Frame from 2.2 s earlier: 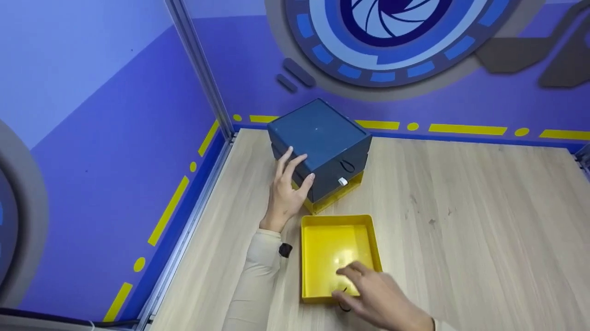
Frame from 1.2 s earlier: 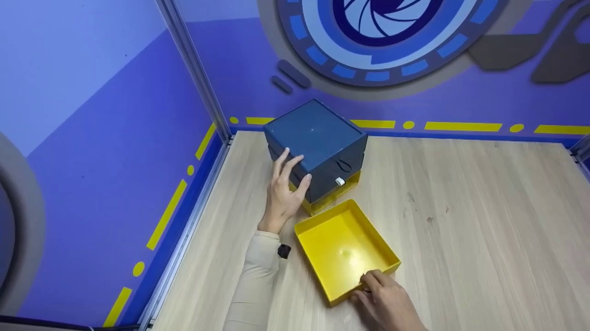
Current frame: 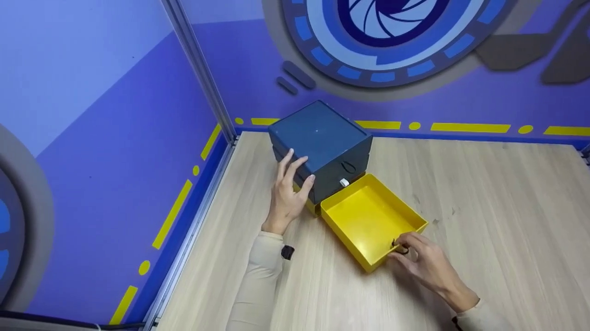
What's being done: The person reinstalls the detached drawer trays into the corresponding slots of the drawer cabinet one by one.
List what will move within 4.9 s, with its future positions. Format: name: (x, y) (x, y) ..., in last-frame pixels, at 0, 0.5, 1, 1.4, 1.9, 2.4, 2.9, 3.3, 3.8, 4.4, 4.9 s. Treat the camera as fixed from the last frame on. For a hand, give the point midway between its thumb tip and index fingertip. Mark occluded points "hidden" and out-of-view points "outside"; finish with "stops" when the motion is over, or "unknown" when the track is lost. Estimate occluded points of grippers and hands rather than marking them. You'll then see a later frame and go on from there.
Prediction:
yellow drawer tray: (372, 222) (366, 221) (361, 220) (361, 219) (359, 216) (356, 213) (352, 209) (351, 208) (350, 207) (348, 205) (346, 204)
right hand: (395, 253) (390, 251) (383, 246) (387, 248) (384, 242) (381, 240) (376, 235) (374, 233) (373, 232) (370, 230) (369, 227)

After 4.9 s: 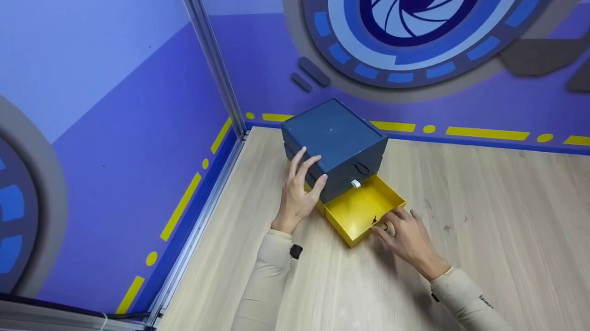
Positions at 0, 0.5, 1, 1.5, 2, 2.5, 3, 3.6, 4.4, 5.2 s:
right hand: (379, 230) (378, 228) (375, 225) (371, 223) (368, 219) (363, 215) (357, 208) (351, 208) (348, 208) (393, 135)

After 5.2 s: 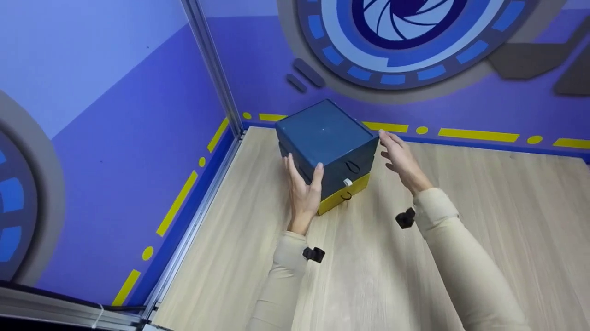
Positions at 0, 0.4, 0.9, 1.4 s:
yellow drawer tray: (341, 195) (341, 195) (347, 200) (367, 218)
dark blue drawer cabinet: (326, 152) (327, 152) (339, 155) (374, 170)
left hand: (307, 163) (310, 164) (315, 162) (338, 167)
right hand: (384, 135) (376, 139) (388, 149) (421, 178)

